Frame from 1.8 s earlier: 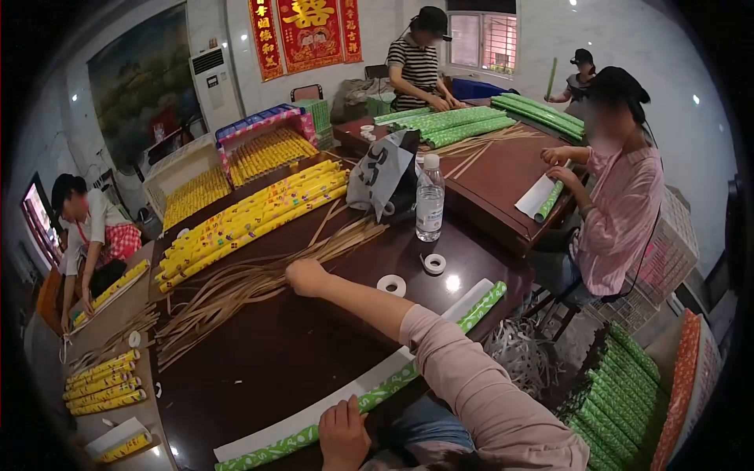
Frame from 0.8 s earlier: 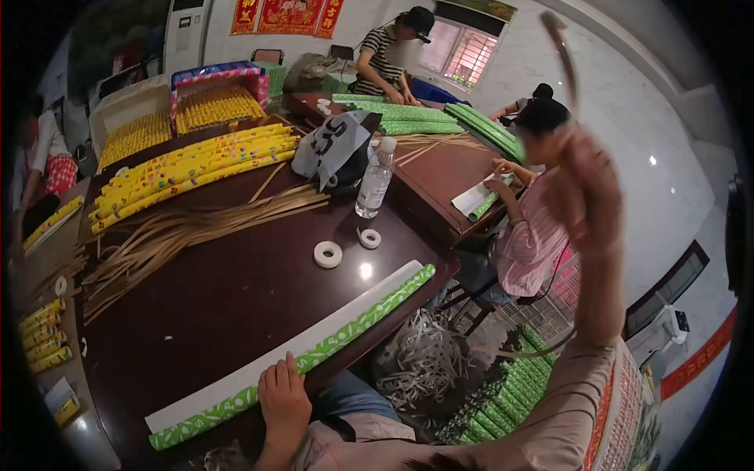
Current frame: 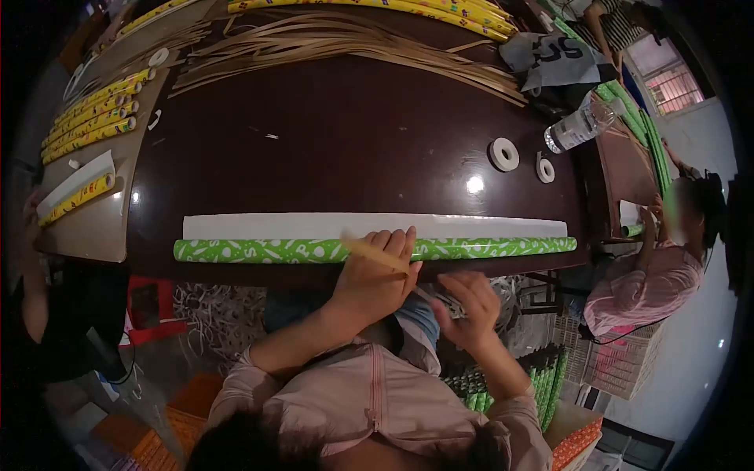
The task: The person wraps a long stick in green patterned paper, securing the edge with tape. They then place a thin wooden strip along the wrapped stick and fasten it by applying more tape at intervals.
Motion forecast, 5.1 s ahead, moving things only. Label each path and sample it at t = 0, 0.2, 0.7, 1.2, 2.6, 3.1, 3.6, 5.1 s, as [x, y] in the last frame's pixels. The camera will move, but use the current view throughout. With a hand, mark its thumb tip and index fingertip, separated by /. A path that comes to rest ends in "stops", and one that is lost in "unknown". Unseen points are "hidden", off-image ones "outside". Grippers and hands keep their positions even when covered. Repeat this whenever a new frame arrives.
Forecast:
green patterned paper roll: [383, 248] [381, 249] [379, 246] [393, 249] [457, 247] [410, 247] [346, 243] [324, 247]
thin brown strip: [406, 268] [402, 250] [366, 265] [417, 248] [489, 269] [459, 260] [386, 244] [324, 260]
left hand: [418, 267]/[411, 233] [407, 267]/[410, 244] [410, 271]/[410, 253] [414, 280]/[414, 232] [427, 260]/[441, 234] [350, 266]/[358, 229] [230, 258]/[236, 226] [227, 258]/[226, 237]
right hand: [432, 295]/[441, 277] [385, 263]/[394, 239] [372, 268]/[376, 256] [419, 258]/[432, 257] [515, 234]/[520, 204] [498, 215]/[500, 193] [397, 237]/[388, 215] [229, 229]/[236, 224]

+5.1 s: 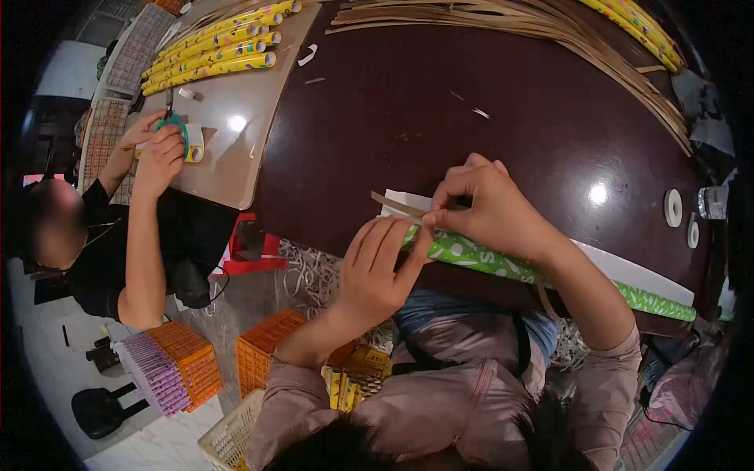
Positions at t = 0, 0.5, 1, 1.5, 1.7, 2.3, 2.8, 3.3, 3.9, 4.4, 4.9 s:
green patterned paper roll: [544, 277] [542, 277] [544, 277] [544, 277] [545, 277] [546, 277] [548, 277] [548, 278] [550, 279] [530, 271] [560, 281]
thin brown strip: [542, 292] [539, 291] [541, 294] [417, 215] [416, 213] [416, 213] [418, 213] [418, 212] [420, 212] [521, 246] [566, 258]
left hand: [417, 251]/[426, 229] [413, 251]/[422, 233] [422, 259]/[418, 231] [422, 259]/[416, 232] [418, 253]/[418, 236] [415, 250]/[417, 236] [416, 250]/[418, 236] [418, 251]/[418, 237] [420, 255]/[420, 235] [415, 256]/[416, 231] [408, 256]/[410, 230]

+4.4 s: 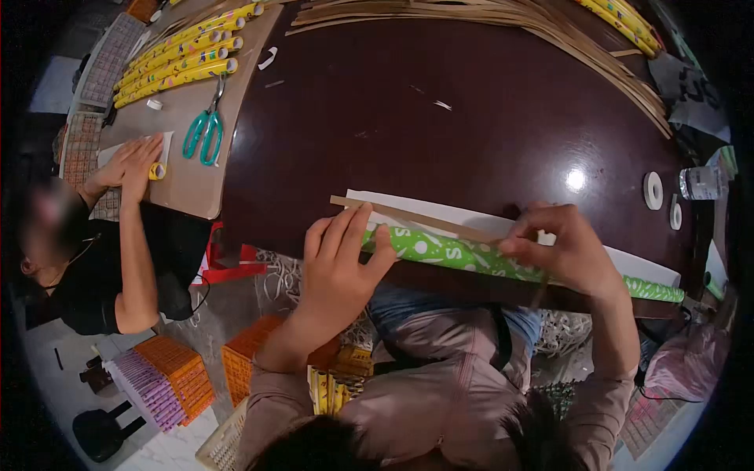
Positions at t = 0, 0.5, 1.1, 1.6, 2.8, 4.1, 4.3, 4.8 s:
green patterned paper roll: [501, 263] [535, 270] [547, 273] [539, 271] [556, 272] [573, 273] [576, 274] [603, 278]
thin brown strip: [489, 238] [540, 247] [562, 248] [555, 247] [556, 247] [577, 251] [581, 252] [604, 259]
left hand: [381, 255]/[379, 229] [375, 255]/[374, 228] [366, 252]/[380, 231] [367, 253]/[369, 226] [420, 270]/[407, 221] [603, 295]/[626, 267] [606, 291]/[628, 269] [597, 285]/[621, 268]
right hand: [502, 250]/[510, 249] [631, 271]/[636, 276] [623, 264]/[632, 265] [623, 262]/[631, 265] [638, 264]/[639, 269] [638, 264]/[641, 270] [638, 266]/[641, 271] [667, 295]/[669, 293]

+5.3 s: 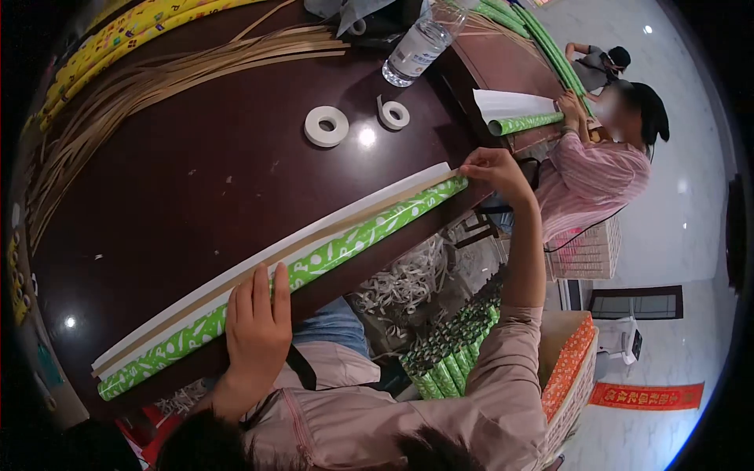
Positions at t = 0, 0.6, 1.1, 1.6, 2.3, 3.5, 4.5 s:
green patterned paper roll: [295, 272] [298, 271] [299, 270] [298, 270] [219, 309] [235, 313] [232, 324]
thin brown strip: [286, 251] [290, 250] [291, 249] [290, 248] [205, 295] [220, 301] [218, 308]
left hand: [273, 296]/[276, 266] [272, 294]/[276, 266] [274, 294]/[277, 267] [273, 295]/[277, 267] [281, 299]/[273, 269] [170, 350]/[169, 328] [176, 358]/[173, 337]
right hand: [461, 169]/[465, 169] [445, 171]/[452, 168] [444, 175]/[460, 166] [464, 167]/[476, 166] [326, 274]/[321, 241] [283, 263]/[280, 229] [253, 298]/[262, 284]

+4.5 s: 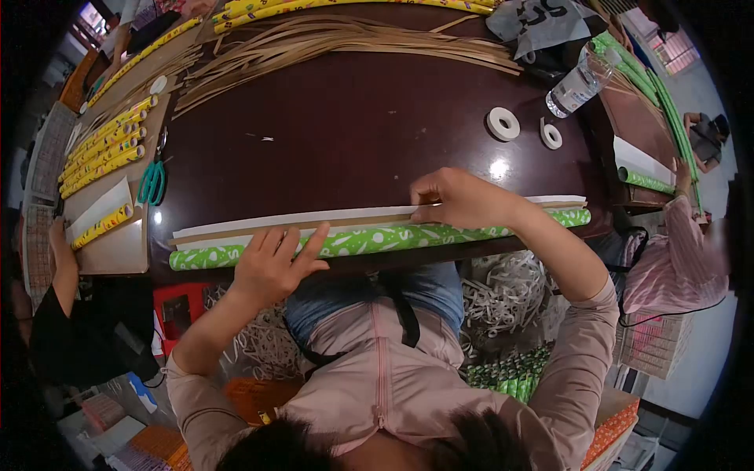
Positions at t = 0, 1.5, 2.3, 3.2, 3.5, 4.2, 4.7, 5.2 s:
green patterned paper roll: [386, 238] [412, 247] [422, 248] [434, 246] [443, 244] [455, 243] stops
left hand: [308, 249]/[324, 225] [391, 258]/[400, 222] [391, 252]/[402, 224] [389, 258]/[422, 237] [381, 254]/[413, 237] [380, 258]/[403, 241] [361, 260]/[405, 238] [382, 258]/[403, 241]
right hand: [417, 223]/[427, 217] [422, 269]/[413, 246] [524, 241]/[512, 256] [515, 244]/[508, 252] [540, 251]/[529, 249] [542, 229]/[533, 244] [540, 240]/[533, 244] [569, 236]/[542, 245]

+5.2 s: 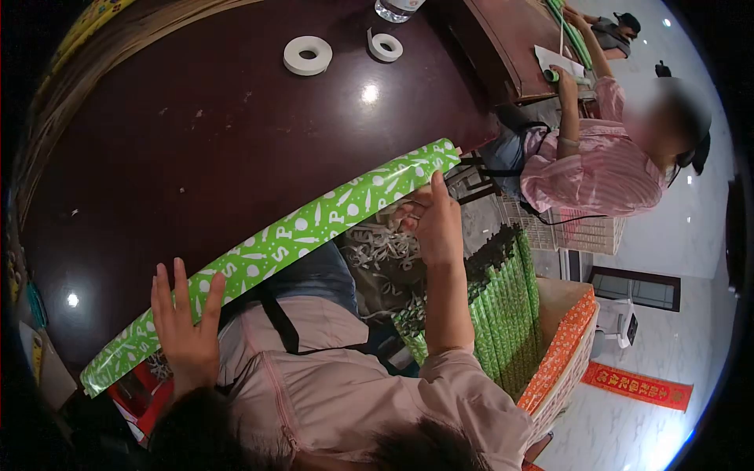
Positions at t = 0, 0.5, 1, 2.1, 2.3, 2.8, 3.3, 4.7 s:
left hand: [203, 299]/[213, 272] [184, 318]/[214, 270] [185, 314]/[211, 271] [182, 313]/[209, 271] [185, 310]/[212, 272] [189, 306]/[213, 271] [193, 304]/[215, 271] [206, 302]/[216, 272]
right hand: [433, 172]/[400, 192] [415, 172]/[407, 180] [424, 165]/[407, 184] [445, 191]/[413, 195] [453, 195]/[416, 196] [473, 180]/[474, 173] [470, 170]/[470, 159] [465, 175]/[462, 173]

